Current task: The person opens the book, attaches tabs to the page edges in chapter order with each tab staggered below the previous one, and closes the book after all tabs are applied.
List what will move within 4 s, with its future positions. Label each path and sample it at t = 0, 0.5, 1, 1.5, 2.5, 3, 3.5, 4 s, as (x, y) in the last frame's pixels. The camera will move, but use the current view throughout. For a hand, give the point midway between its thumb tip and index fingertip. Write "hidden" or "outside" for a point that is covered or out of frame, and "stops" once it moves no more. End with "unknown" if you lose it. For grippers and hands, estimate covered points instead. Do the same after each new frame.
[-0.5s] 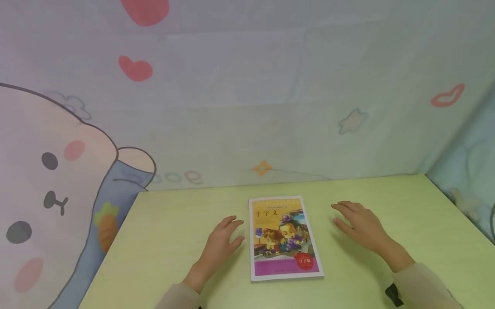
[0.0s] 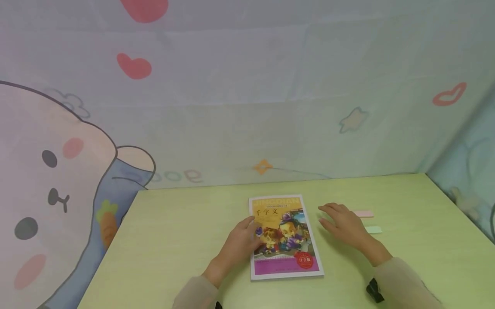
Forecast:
left hand: (260, 228) (267, 233) (268, 237) (267, 238) (268, 237) (268, 237) (267, 235) (264, 221)
right hand: (313, 210) (303, 214) (304, 218) (303, 212) (300, 206) (296, 201) (290, 196) (282, 186)

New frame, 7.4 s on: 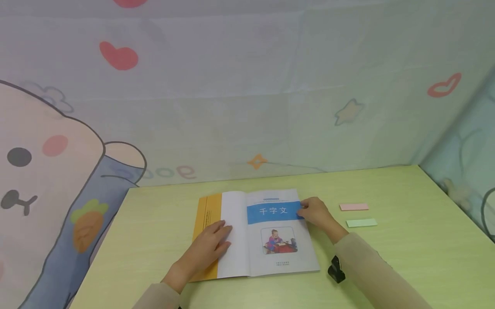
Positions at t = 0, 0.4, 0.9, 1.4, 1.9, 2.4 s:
left hand: (231, 230) (231, 230) (232, 231) (233, 230) (244, 215) (244, 196)
right hand: (295, 204) (294, 200) (294, 198) (291, 195) (281, 188) (258, 190)

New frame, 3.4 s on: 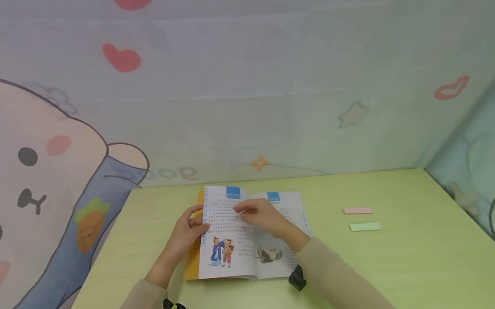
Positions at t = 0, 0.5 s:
left hand: (207, 211) (205, 224)
right hand: (236, 209) (277, 201)

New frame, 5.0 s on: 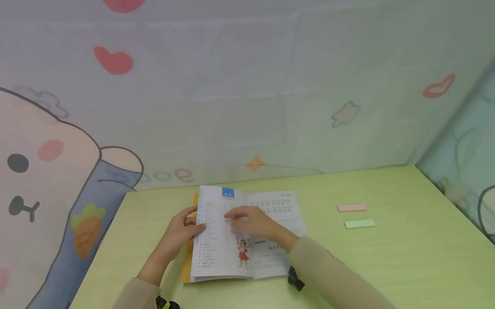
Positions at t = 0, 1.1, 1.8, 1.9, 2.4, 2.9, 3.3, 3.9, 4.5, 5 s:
left hand: (205, 212) (225, 214) (246, 209) (245, 209) (245, 211) (247, 213) (247, 211) (247, 208) (247, 210) (242, 212)
right hand: (227, 216) (229, 242) (229, 244) (229, 243) (237, 239) (238, 241) (238, 249) (238, 256) (240, 266) (256, 247)

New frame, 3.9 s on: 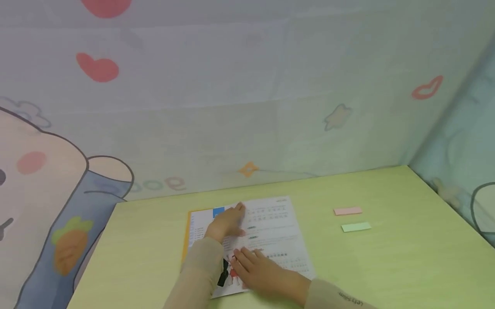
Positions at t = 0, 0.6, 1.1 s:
right hand: (234, 265) (236, 276) (252, 255)

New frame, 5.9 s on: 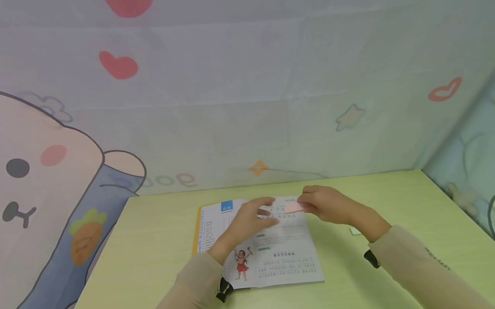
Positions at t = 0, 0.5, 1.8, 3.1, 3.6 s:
pink sticky tab pad: (299, 207) (289, 211) (282, 216) stops
left hand: (274, 206) (275, 211) (276, 215) stops
right hand: (298, 206) (291, 210) (286, 216) stops

